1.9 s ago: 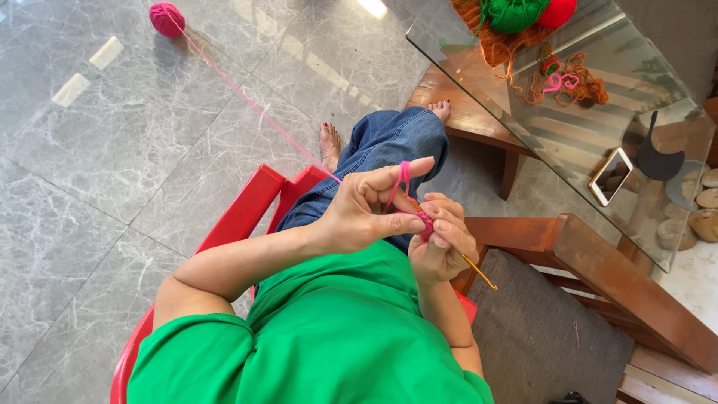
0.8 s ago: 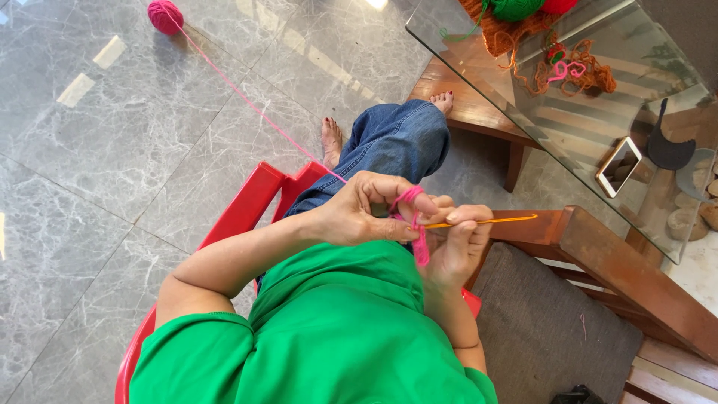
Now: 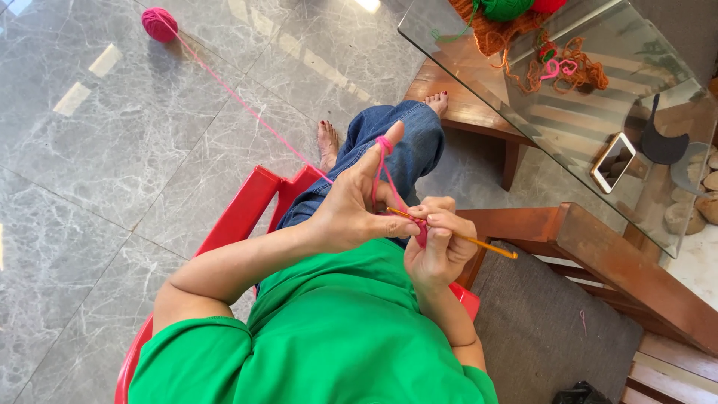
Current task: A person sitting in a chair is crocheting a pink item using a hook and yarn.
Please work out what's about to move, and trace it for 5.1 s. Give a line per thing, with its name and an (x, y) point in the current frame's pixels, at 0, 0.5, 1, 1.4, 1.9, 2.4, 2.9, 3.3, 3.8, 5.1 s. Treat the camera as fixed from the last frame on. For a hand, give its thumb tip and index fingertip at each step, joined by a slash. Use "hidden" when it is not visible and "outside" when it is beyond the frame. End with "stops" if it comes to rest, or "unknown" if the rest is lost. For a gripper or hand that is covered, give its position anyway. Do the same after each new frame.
orange crochet hook: (452, 232) (422, 253) (469, 258) (479, 263) (484, 246) (455, 214) (475, 216) (458, 242) (477, 214) (481, 206)
pink crochet piece with working yarn: (422, 231) (414, 222) (414, 231) (409, 237) (394, 248) (423, 213) (434, 218) (433, 210) (442, 220) (425, 230)
left hand: (417, 233)/(395, 126) (414, 230)/(385, 128) (408, 242)/(400, 129) (408, 240)/(416, 137) (401, 251)/(439, 171) (422, 222)/(408, 149) (404, 205)/(410, 137) (400, 183)/(384, 192) (405, 198)/(409, 194) (409, 223)/(428, 194)
right hand: (443, 231)/(430, 223) (408, 242)/(412, 237) (456, 259)/(441, 239) (467, 258)/(455, 245) (475, 249)/(457, 241) (452, 212)/(438, 210) (458, 211)/(447, 211) (439, 221)/(440, 211) (479, 211)/(462, 209) (475, 206)/(462, 209)

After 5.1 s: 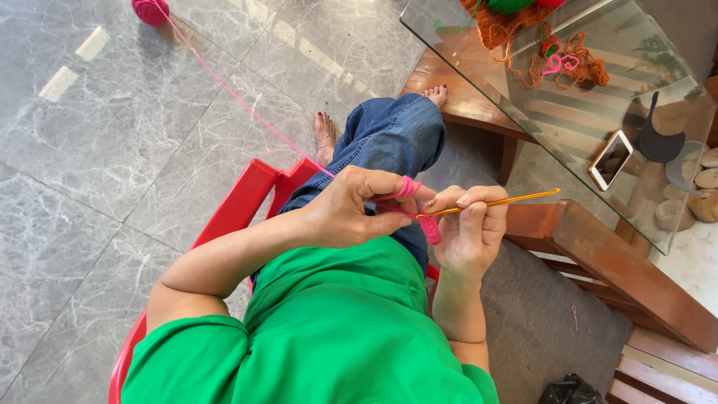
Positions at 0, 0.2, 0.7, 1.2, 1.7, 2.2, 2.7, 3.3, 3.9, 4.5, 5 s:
orange crochet hook: (487, 204) (490, 208) (476, 239) (423, 238) (484, 236) (474, 219) (463, 226) (463, 230) (424, 247) (490, 252) (468, 223)
pink crochet piece with working yarn: (430, 229) (428, 229) (417, 223) (412, 212) (404, 229) (433, 240) (413, 230) (426, 247) (413, 223) (423, 241) (420, 258)
left hand: (414, 221)/(434, 192) (415, 219)/(433, 197) (411, 206)/(418, 204) (419, 205)/(418, 172) (399, 206)/(408, 201) (407, 209)/(421, 181) (420, 239)/(413, 129) (419, 243)/(428, 154) (415, 231)/(409, 141) (417, 236)/(433, 153) (414, 245)/(444, 174)
right hand: (482, 205)/(467, 207) (479, 209)/(463, 209) (443, 223)/(441, 218) (413, 217)/(416, 221) (476, 231)/(461, 226) (473, 220)/(456, 217) (456, 230)/(441, 222) (465, 231)/(446, 226) (408, 237)/(410, 234) (476, 250)/(459, 241) (471, 224)/(450, 224)

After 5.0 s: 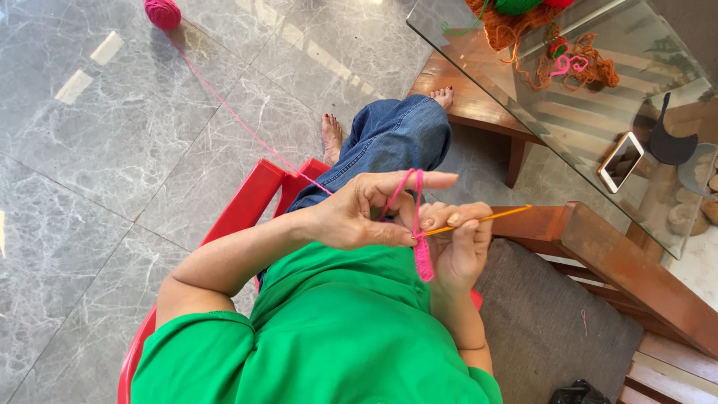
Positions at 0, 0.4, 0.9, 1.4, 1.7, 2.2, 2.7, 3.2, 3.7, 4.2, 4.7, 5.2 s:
orange crochet hook: (472, 222) (462, 221) (428, 240) (475, 257) (484, 262) (492, 252) (441, 205) (446, 198) (479, 195) (508, 223) (499, 221) (475, 252)
pink crochet piece with working yarn: (423, 257) (440, 237) (410, 237) (418, 235) (409, 239) (390, 247) (422, 223) (416, 206) (444, 202) (461, 215) (458, 230) (440, 225)
left hand: (417, 243)/(447, 173) (430, 231)/(436, 159) (418, 224)/(415, 136) (421, 223)/(422, 141) (418, 223)/(430, 153) (408, 236)/(440, 191) (419, 212)/(434, 195) (427, 200)/(426, 185) (413, 198)/(430, 179) (406, 210)/(377, 207) (409, 181)/(394, 164) (427, 222)/(429, 146)
right hand: (475, 224)/(454, 223) (460, 222)/(442, 217) (411, 230)/(418, 228) (463, 254)/(454, 233) (476, 257)/(459, 240) (483, 252)/(464, 242) (446, 202)/(430, 208) (449, 195)/(431, 200) (478, 193)/(460, 193) (497, 214)/(483, 210) (494, 217)/(478, 221) (464, 233)/(447, 234)

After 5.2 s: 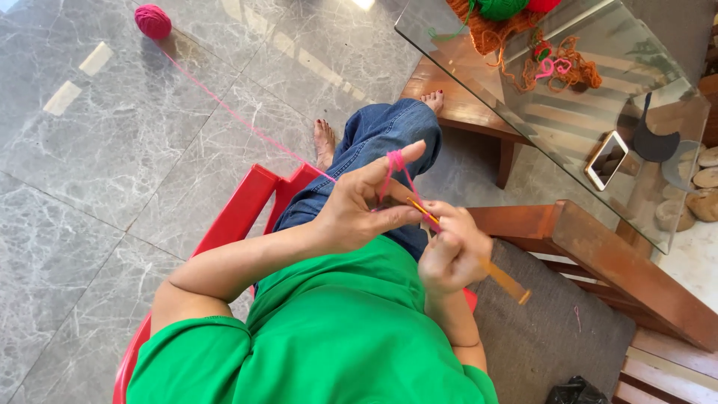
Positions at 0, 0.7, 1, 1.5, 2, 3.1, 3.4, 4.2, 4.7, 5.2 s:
orange crochet hook: (467, 249) (487, 227) (484, 220) (484, 221) (437, 254) (479, 223) (454, 211) (442, 247) (417, 239) (475, 251)
pink crochet piece with working yarn: (432, 223) (436, 225) (432, 223) (428, 223) (418, 211) (430, 222) (424, 217) (422, 220) (409, 212) (424, 222)
left hand: (419, 221)/(419, 146) (417, 218)/(436, 171) (412, 218)/(432, 171) (407, 214)/(428, 173) (409, 203)/(414, 157) (409, 208)/(419, 191) (417, 216)/(420, 197) (421, 223)/(400, 123) (408, 216)/(393, 125) (412, 224)/(412, 136)
right hand: (455, 230)/(439, 233) (492, 229)/(471, 224) (479, 218)/(463, 219) (469, 216)/(456, 217) (415, 234)/(421, 223) (475, 218)/(458, 219) (459, 211)/(443, 210) (429, 235)/(432, 226) (408, 222)/(406, 225) (461, 243)/(446, 234)

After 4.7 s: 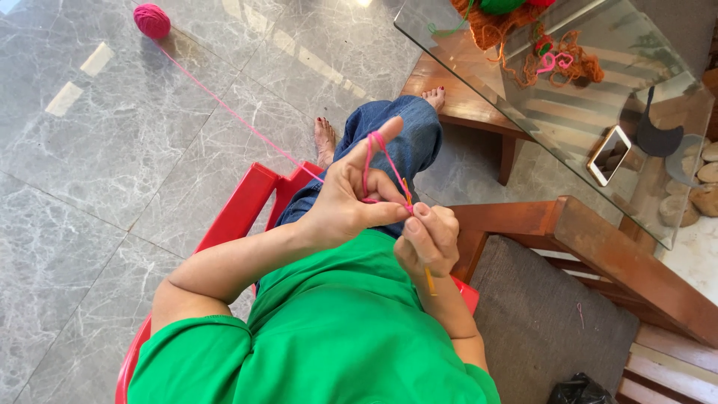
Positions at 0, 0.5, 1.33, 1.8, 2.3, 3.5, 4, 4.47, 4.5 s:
orange crochet hook: (418, 237) (477, 249) (481, 234) (464, 216) (450, 224) (465, 260) (461, 277) (477, 273) (480, 271)
pink crochet piece with working yarn: (411, 210) (426, 219) (422, 227) (426, 229) (425, 218) (419, 228) (424, 236) (400, 245) (401, 246)
left hand: (409, 214)/(394, 122) (414, 221)/(413, 132) (406, 218)/(425, 194) (415, 229)/(433, 179) (420, 215)/(408, 134) (412, 217)/(417, 147) (415, 226)/(418, 147) (407, 225)/(425, 168) (408, 227)/(427, 173)
right hand: (410, 220)/(407, 223) (463, 240)/(448, 232) (462, 224)/(447, 228) (468, 217)/(452, 215) (445, 219)/(438, 213) (454, 256)/(448, 238) (447, 270)/(448, 252) (463, 269)/(452, 250) (468, 268)/(455, 249)

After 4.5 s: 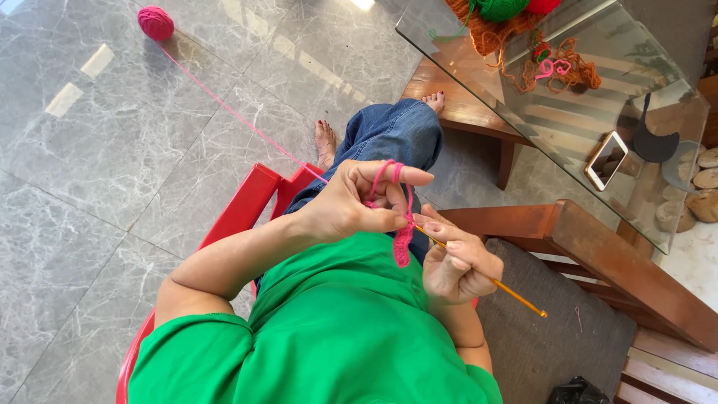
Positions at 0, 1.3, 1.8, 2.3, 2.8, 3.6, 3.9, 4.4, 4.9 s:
orange crochet hook: (479, 270) (475, 259) (476, 238) (467, 257) (466, 218) (463, 235) (451, 227) (440, 232) (453, 238)
pink crochet piece with working yarn: (402, 246) (427, 243) (424, 242) (426, 232) (435, 223) (421, 230) (420, 220) (417, 212) (423, 224)
left hand: (408, 227)/(427, 174) (415, 224)/(426, 162) (411, 228)/(429, 166) (416, 232)/(420, 146) (413, 206)/(417, 174) (421, 220)/(406, 132) (422, 221)/(401, 127) (413, 218)/(391, 133) (417, 239)/(407, 139)
right hand: (467, 268)/(454, 249) (463, 259)/(459, 245) (469, 240)/(457, 232) (449, 252)/(443, 240) (472, 219)/(457, 214) (454, 233)/(445, 224) (439, 224)/(431, 215) (421, 222)/(423, 211) (447, 242)/(436, 226)

